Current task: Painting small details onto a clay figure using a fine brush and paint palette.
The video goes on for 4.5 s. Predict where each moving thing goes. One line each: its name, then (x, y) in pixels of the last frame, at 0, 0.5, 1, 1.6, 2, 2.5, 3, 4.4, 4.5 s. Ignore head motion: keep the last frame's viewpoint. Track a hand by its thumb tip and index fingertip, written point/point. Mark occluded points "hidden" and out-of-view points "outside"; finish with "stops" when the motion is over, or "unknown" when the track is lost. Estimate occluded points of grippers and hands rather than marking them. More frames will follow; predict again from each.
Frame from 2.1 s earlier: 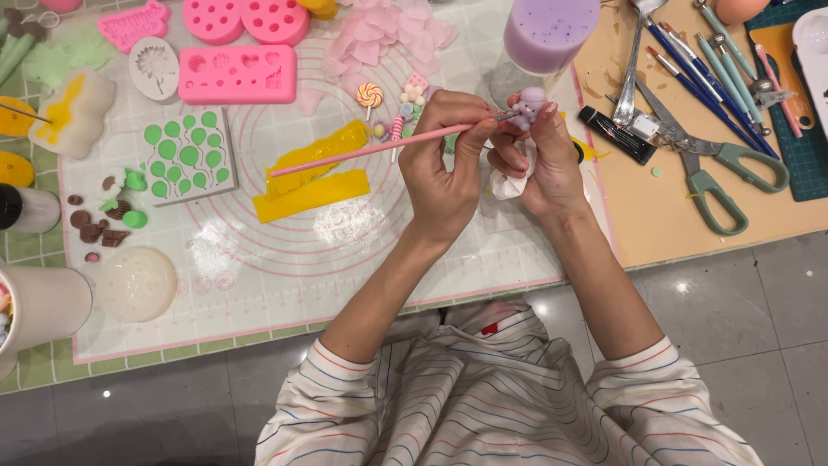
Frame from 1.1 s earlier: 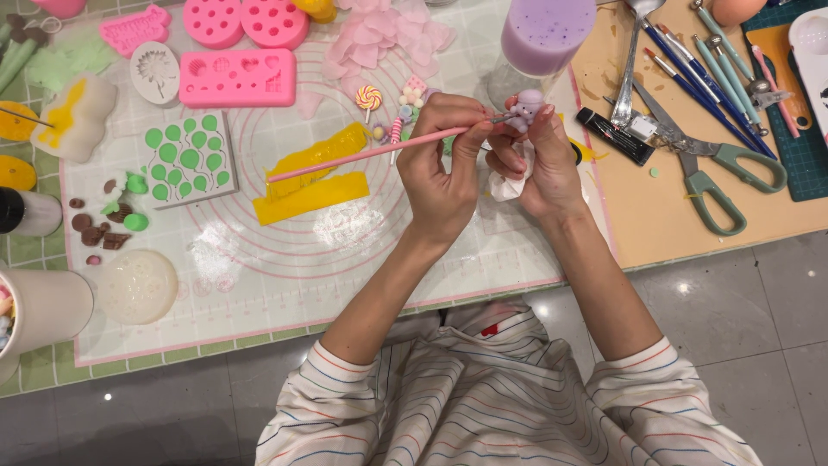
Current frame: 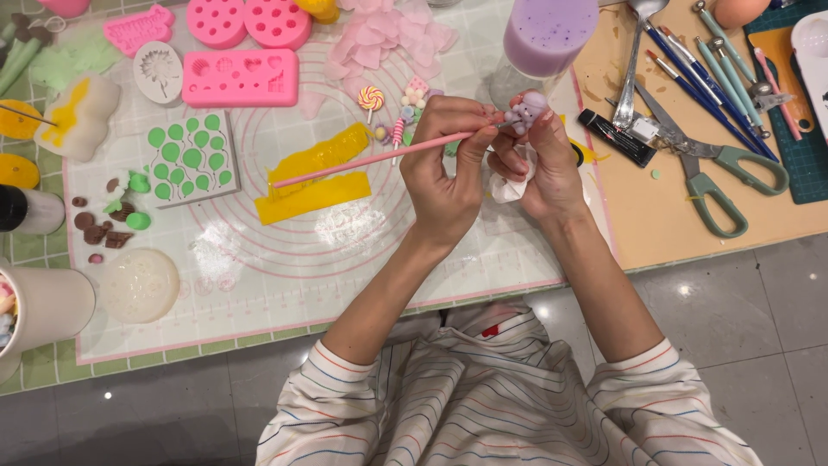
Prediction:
pink-handled fine paintbrush: (393, 154) (395, 154) (396, 153) (398, 155) (398, 157) (391, 149) (430, 127) outside outside
small lavender clay figure: (527, 113) (528, 112) (526, 113) (527, 114) (527, 114) (528, 115) (557, 94) (541, 51) (541, 52)
crumpled white tissue: (508, 185) (509, 185) (508, 185) (507, 187) (507, 187) (509, 189) (518, 183) (512, 142) (511, 142)
left hand: (494, 124)/(488, 125) (495, 123)/(490, 123) (495, 123)/(490, 123) (496, 124)/(491, 125) (495, 128)/(490, 128) (490, 126)/(484, 127) (550, 104)/(546, 101) outside outside
right hand: (554, 114)/(516, 107) (554, 113)/(520, 108) (553, 114)/(517, 109) (553, 116)/(516, 110) (554, 115)/(517, 110) (556, 115)/(516, 110) (577, 104)/(541, 101) (571, 54)/(528, 51) (569, 55)/(527, 52)

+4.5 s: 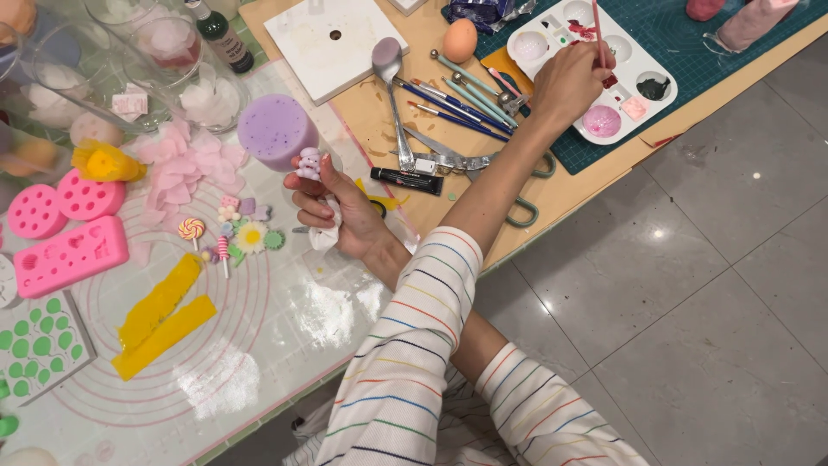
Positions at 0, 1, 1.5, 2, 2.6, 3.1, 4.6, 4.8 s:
pink-handled fine paintbrush: (599, 34) (135, 264) (200, 306) (203, 311) stops
small lavender clay figure: (309, 163) (322, 202) (316, 215) stops
crumpled white tissue: (323, 234) (340, 264) (334, 270) stops
left hand: (607, 68)/(608, 65) (230, 226)/(226, 217) (274, 246)/(267, 243) (273, 244)/(262, 240) (270, 243)/(262, 240) (272, 244)/(262, 241) stops
right hand: (331, 157)/(299, 167) (343, 198)/(317, 196) (333, 210)/(314, 215) stops

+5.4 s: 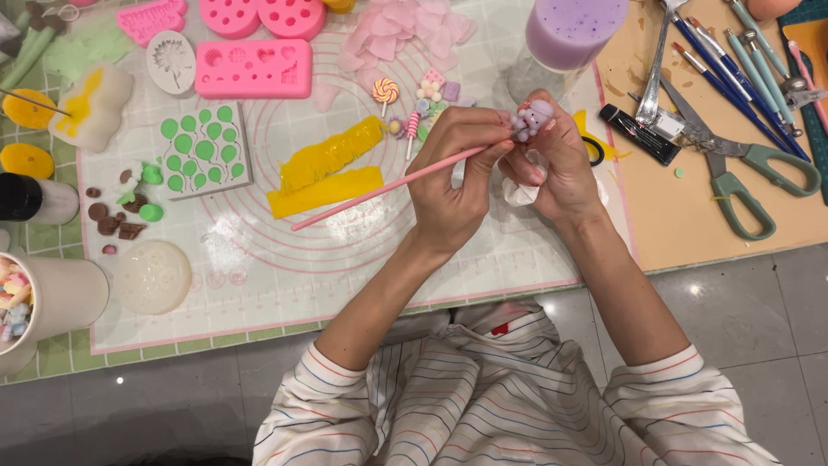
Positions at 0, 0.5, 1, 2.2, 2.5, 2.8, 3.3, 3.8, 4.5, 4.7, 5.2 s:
pink-handled fine paintbrush: (405, 180) (402, 176) (400, 176) (405, 185) (404, 185) (405, 183) (400, 180) (363, 168) (473, 123) (520, 178) (536, 198)
small lavender clay figure: (532, 119) (532, 119) (530, 119) (528, 120) (528, 119) (526, 119) (526, 118) (537, 114) (685, 129) (696, 126) (687, 124)
crumpled white tissue: (520, 193) (520, 193) (519, 192) (518, 193) (518, 193) (518, 192) (517, 191) (525, 187) (631, 205) (630, 202) (616, 210)
left hand: (509, 139)/(504, 133) (506, 136)/(501, 130) (505, 136)/(500, 129) (505, 139)/(500, 134) (506, 139)/(500, 134) (506, 139)/(500, 134) (500, 137)/(496, 133) (460, 130)/(455, 128) (572, 148)/(578, 146) (607, 194)/(613, 190) (608, 200)/(605, 199)
right hand: (559, 120)/(527, 118) (559, 120)/(526, 119) (560, 120)/(525, 119) (555, 119)/(517, 119) (555, 119)/(517, 120) (555, 119)/(517, 119) (555, 119)/(516, 117) (564, 114)/(520, 105) (709, 135)/(667, 120) (725, 132)/(685, 114) (718, 138)/(672, 117)

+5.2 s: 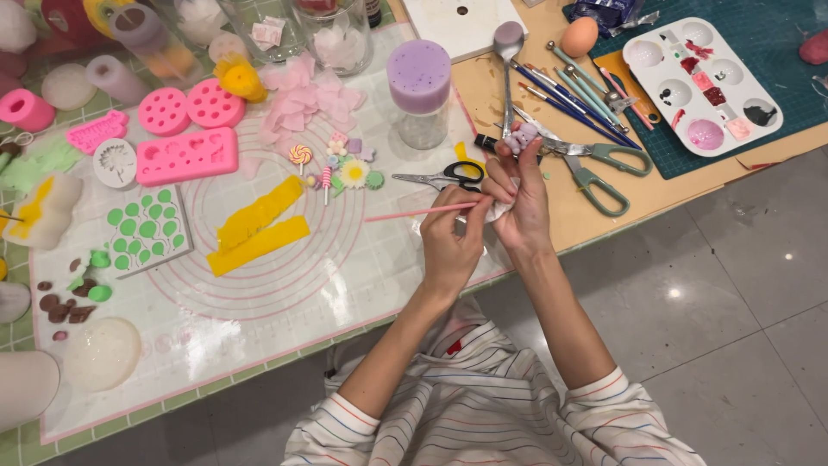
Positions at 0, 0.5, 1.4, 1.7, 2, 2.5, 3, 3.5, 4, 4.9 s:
pink-handled fine paintbrush: (433, 210) (418, 194) (412, 204) (351, 186) (382, 123) (390, 64) (431, 18) (371, 102) (423, 202) (456, 182)
small lavender clay figure: (523, 137) (512, 141) (497, 159) (494, 161) (477, 165) (495, 152) (512, 137) (518, 170) (534, 172) (563, 172)
crumpled white tissue: (499, 210) (493, 218) (486, 230) (493, 224) (487, 224) (491, 220) (530, 198) (569, 209) (565, 218) (578, 234)
left hand: (484, 199)/(483, 199) (476, 198)/(478, 202) (470, 215)/(470, 220) (420, 188)/(425, 192) (445, 139)/(447, 141) (476, 84)/(479, 81) (463, 30)/(482, 57) (404, 127)/(408, 132) (415, 243)/(400, 232) (420, 193)/(416, 188)
right hand: (544, 142)/(512, 135) (537, 141)/(507, 129) (522, 155)/(489, 151) (518, 154)/(480, 162) (499, 156)/(469, 171) (517, 145)/(485, 151) (535, 130)/(508, 130) (523, 170)/(510, 174) (545, 166)/(525, 170) (582, 166)/(551, 172)

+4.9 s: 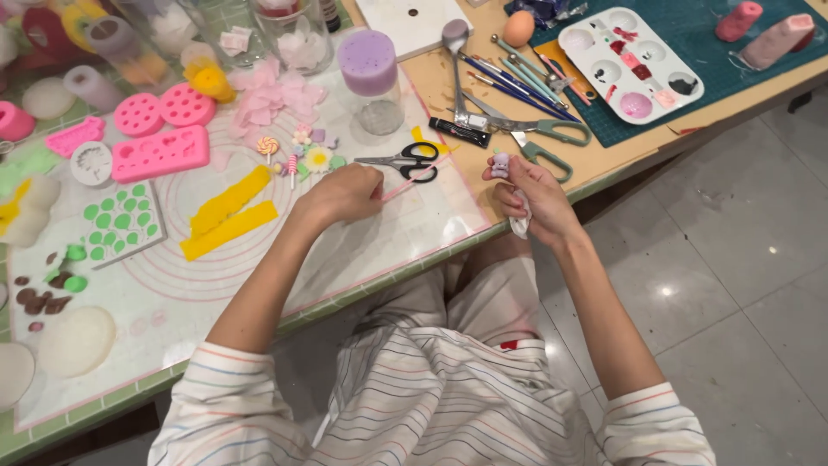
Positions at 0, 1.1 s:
small lavender clay figure: (499, 166) (678, 130)
crumpled white tissue: (520, 223) (652, 193)
left hand: (372, 200)/(369, 196) (603, 99)/(598, 98)
right hand: (515, 158)/(489, 167) (700, 132)/(659, 130)

